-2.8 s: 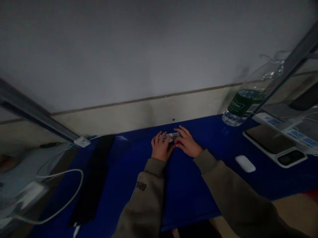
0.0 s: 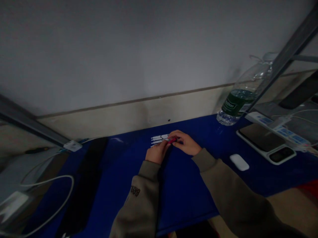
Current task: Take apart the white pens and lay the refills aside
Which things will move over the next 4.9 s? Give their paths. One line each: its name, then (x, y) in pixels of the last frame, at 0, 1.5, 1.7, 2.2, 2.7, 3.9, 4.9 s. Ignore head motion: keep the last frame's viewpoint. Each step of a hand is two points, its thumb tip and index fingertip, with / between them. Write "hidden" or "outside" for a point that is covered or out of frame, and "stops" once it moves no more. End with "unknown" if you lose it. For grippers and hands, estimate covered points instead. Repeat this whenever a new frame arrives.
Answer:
red pen tip section: (173, 140) (185, 130) (185, 131) (191, 128) stops
left hand: (170, 146)/(168, 143) (172, 145)/(167, 150) (173, 146)/(168, 151) (171, 146)/(170, 146) (170, 145)/(169, 147) (166, 144)/(164, 144) (168, 145)/(167, 143)
right hand: (173, 143)/(169, 140) (188, 129)/(187, 128) (188, 133)/(188, 132) (170, 141)/(171, 143) (171, 140)/(172, 146) (176, 135)/(173, 135) (174, 135)/(171, 139)

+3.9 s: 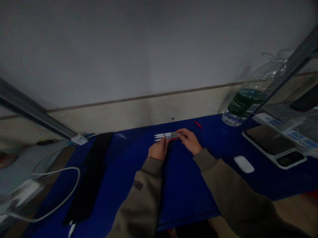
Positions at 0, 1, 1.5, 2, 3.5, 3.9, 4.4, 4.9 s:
left hand: (169, 141)/(166, 142) (170, 142)/(169, 140) (170, 142)/(168, 141) (171, 143)/(169, 142) (173, 145)/(172, 143) (173, 142)/(170, 145) (174, 143)/(171, 146) (174, 144)/(174, 139)

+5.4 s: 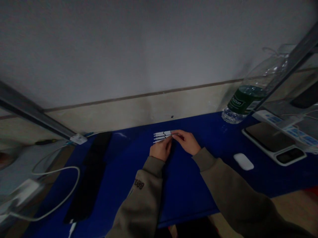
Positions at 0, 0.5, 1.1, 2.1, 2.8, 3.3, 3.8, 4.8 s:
red pen barrel: hidden hidden (171, 138) hidden hidden hidden (157, 149) (154, 149)
left hand: (171, 142)/(172, 136) (172, 141)/(172, 136) (173, 142)/(173, 137) (179, 147)/(175, 142) (170, 140)/(168, 141) (170, 139)/(168, 142) (169, 139)/(167, 143) (166, 137)/(164, 144)
right hand: (174, 136)/(172, 135) (174, 137)/(174, 136) (175, 138)/(174, 137) (175, 134)/(170, 137) (172, 140)/(170, 139) (171, 140)/(174, 146) (171, 141)/(170, 142) (169, 145)/(168, 144)

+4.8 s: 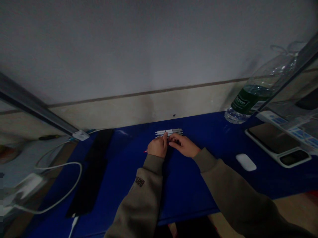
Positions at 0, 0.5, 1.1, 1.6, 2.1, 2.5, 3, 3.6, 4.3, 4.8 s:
red pen barrel: (155, 147) hidden hidden hidden hidden hidden (163, 138) (153, 140) (155, 137) (177, 134)
left hand: (167, 135)/(165, 142) (177, 142)/(172, 141) (171, 136)/(171, 144) (172, 138)/(171, 141) (171, 138)/(171, 142) (173, 140)/(171, 143) (171, 135)/(168, 137) (149, 127)/(150, 141) (147, 127)/(154, 136) (168, 131)/(181, 138)
right hand: (170, 144)/(169, 142) (173, 139)/(173, 141) (172, 141)/(172, 139) (172, 142)/(170, 142) (172, 143)/(171, 143) (173, 143)/(172, 145) (173, 137)/(169, 136) (162, 153)/(168, 155) (168, 140)/(168, 146) (190, 123)/(181, 131)

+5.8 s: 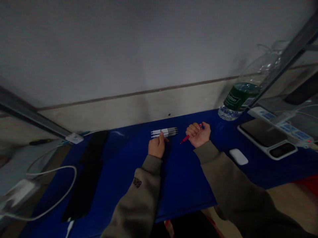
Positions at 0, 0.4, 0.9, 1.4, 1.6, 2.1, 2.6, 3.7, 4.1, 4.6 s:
red pen barrel: (194, 132) (192, 134) (190, 134) (189, 136) (188, 137) (186, 138) (185, 138) (179, 138) (165, 137) (155, 138)
red pen tip section: (184, 139) (183, 142) (182, 143) (181, 145) (180, 146) (179, 148) (178, 149) (174, 146) (157, 140) (145, 138)
left hand: (164, 133)/(170, 143) (167, 135)/(170, 142) (173, 141)/(171, 142) (173, 141)/(171, 142) (173, 141)/(171, 142) (172, 141)/(171, 142) (173, 142)/(171, 143) (180, 148)/(176, 147) (166, 137)/(167, 138) (166, 135)/(170, 135)
right hand: (202, 121)/(200, 131) (198, 122)/(198, 132) (196, 122)/(197, 132) (194, 124)/(195, 133) (193, 124)/(194, 133) (190, 125)/(192, 134) (189, 127)/(191, 135) (184, 124)/(184, 131) (174, 129)/(175, 137) (168, 135)/(170, 148)

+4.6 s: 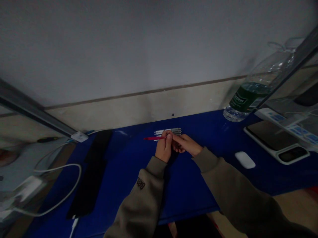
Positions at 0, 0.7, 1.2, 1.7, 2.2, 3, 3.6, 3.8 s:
red pen barrel: (159, 138) (135, 131) (136, 132) (135, 135) stops
red pen tip section: (149, 138) hidden hidden (132, 145) stops
white pen with gray grip: (166, 138) (166, 138) (167, 143) (170, 138) (171, 137) (170, 136) stops
left hand: (170, 135)/(174, 136) (135, 133)/(132, 136) (136, 135)/(132, 138) (172, 141)/(170, 137) (170, 140)/(169, 137) stops
right hand: (171, 135)/(174, 148) (172, 142)/(170, 133) (172, 142)/(170, 139) (176, 137)/(174, 136) (176, 138)/(174, 135) (174, 140)/(173, 141) (174, 136)/(173, 135) (174, 136)/(173, 131)

